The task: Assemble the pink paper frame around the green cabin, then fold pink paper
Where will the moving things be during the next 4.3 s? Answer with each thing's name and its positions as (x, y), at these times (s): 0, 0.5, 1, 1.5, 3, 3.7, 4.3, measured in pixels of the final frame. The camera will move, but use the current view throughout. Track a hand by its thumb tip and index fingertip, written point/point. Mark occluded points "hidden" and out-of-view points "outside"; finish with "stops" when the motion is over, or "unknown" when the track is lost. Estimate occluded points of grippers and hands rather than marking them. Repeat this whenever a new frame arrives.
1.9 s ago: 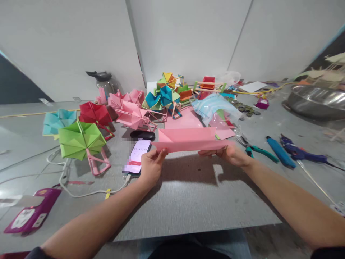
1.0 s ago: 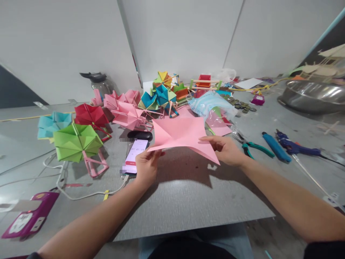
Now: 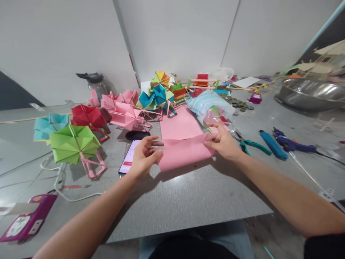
creased pink paper sheet: (185, 153) (183, 202) (190, 186) (197, 190) (203, 196) (202, 197) (189, 193)
left hand: (164, 151)/(158, 139) (189, 188)/(188, 186) (184, 166)/(182, 178) (176, 166)/(174, 151) (177, 173)/(181, 164) (178, 171)/(180, 164) (174, 161)/(173, 158)
right hand: (202, 144)/(206, 127) (192, 168)/(186, 144) (185, 162)/(186, 155) (186, 163)/(183, 160) (187, 172)/(183, 165) (187, 172)/(184, 165) (183, 185)/(181, 173)

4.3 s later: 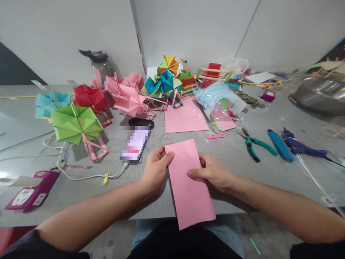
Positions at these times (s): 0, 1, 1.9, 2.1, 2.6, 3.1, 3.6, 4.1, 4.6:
creased pink paper sheet: (189, 183) (186, 192) (185, 194) (184, 194) (185, 191) (182, 182) (182, 176) (185, 167) (187, 160)
left hand: (177, 152)/(175, 148) (181, 158)/(176, 171) (179, 156)/(178, 168) (178, 155)/(178, 166) (178, 152)/(177, 162) (178, 155)/(182, 159) (176, 154)/(178, 157) (179, 156)/(181, 159) (182, 158)/(181, 158)
right hand: (184, 176)/(182, 163) (187, 160)/(183, 162) (192, 151)/(198, 162) (192, 150)/(199, 162) (191, 150)/(202, 163) (192, 149)/(200, 162) (191, 150)/(201, 163) (194, 147)/(203, 162) (196, 146)/(204, 161)

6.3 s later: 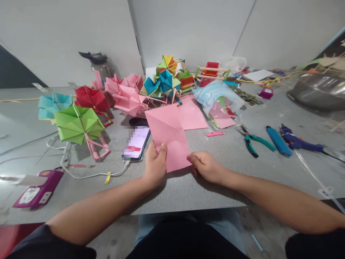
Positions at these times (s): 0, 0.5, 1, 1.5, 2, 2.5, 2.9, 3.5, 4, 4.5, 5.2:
creased pink paper sheet: (170, 138) (190, 142) (196, 135) (203, 162) (186, 163) (189, 180) (186, 180) (190, 179) (185, 173) (183, 163) (177, 152)
left hand: (165, 141)/(166, 139) (182, 155)/(181, 158) (189, 163)/(179, 163) (168, 142)/(166, 139) (179, 145)/(176, 146) (185, 152)/(184, 152) (183, 148)/(178, 157) (181, 149)/(178, 157) (175, 145)/(171, 155) (176, 145)/(173, 150) (168, 136)/(166, 140)
right hand: (184, 154)/(196, 172) (194, 141)/(192, 144) (201, 136)/(200, 139) (202, 150)/(205, 147) (196, 154)/(195, 159) (186, 154)/(187, 148) (183, 157)/(185, 153) (194, 141)/(198, 151) (189, 143)/(194, 153) (189, 143)/(196, 154) (187, 148)/(192, 158)

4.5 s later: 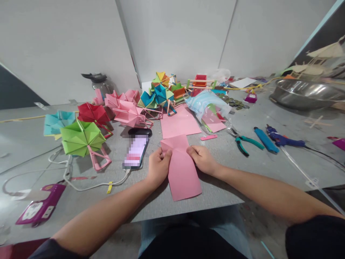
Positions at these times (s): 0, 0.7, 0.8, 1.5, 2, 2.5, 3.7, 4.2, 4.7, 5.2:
creased pink paper sheet: (181, 167) (174, 157) (171, 154) (155, 141) (182, 163) (184, 152) (183, 164) (186, 165) (187, 166) (188, 160)
left hand: (173, 150)/(171, 156) (165, 143)/(164, 147) (162, 142)/(162, 145) (144, 132)/(145, 135) (176, 149)/(175, 149) (170, 148)/(168, 143) (177, 151)/(174, 156) (176, 152)/(172, 148) (176, 156)/(172, 150) (179, 156)/(176, 147)
right hand: (185, 148)/(192, 158) (183, 153)/(189, 162) (183, 154)/(187, 161) (184, 149)/(192, 158) (184, 146)/(191, 151) (193, 138)/(195, 143) (185, 149)/(190, 150) (190, 148)/(187, 145) (193, 145)/(189, 147) (189, 149)/(188, 137)

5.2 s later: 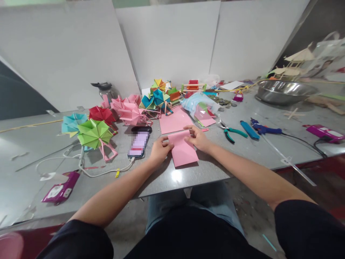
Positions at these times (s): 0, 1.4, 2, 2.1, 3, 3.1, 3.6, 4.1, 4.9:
creased pink paper sheet: (183, 149) (174, 136) (176, 140) (175, 139) (172, 140) (172, 141) (174, 141) (177, 144) (180, 160)
left hand: (175, 146)/(172, 139) (169, 133)/(167, 138) (172, 142)/(170, 140) (169, 141)/(170, 137) (171, 142)/(170, 134) (170, 141)/(170, 135) (178, 147)/(172, 133) (178, 147)/(173, 132) (179, 155)/(183, 147)
right hand: (183, 139)/(183, 130) (185, 143)/(175, 141) (178, 143)/(176, 141) (176, 141)/(174, 140) (175, 144)/(169, 132) (174, 144)/(168, 132) (171, 146)/(172, 134) (184, 126)/(180, 130) (179, 150)/(176, 149)

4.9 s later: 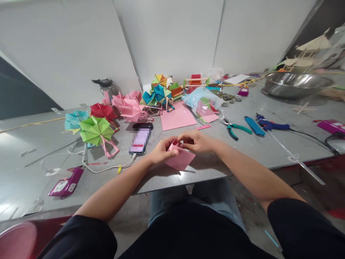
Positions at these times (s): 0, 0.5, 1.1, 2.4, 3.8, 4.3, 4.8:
creased pink paper sheet: (180, 157) (168, 146) (173, 136) (181, 146) (178, 144) (175, 142) (174, 143)
left hand: (179, 152)/(183, 144) (160, 125)/(172, 130) (168, 131)/(165, 130) (170, 138)/(172, 137) (175, 145)/(175, 140) (177, 143)/(176, 149) (176, 140)/(174, 141)
right hand: (180, 147)/(177, 145) (181, 137)/(186, 138) (186, 132)/(189, 135) (186, 133)/(184, 132) (179, 138)/(178, 137) (180, 138)/(177, 139) (179, 139)/(175, 141)

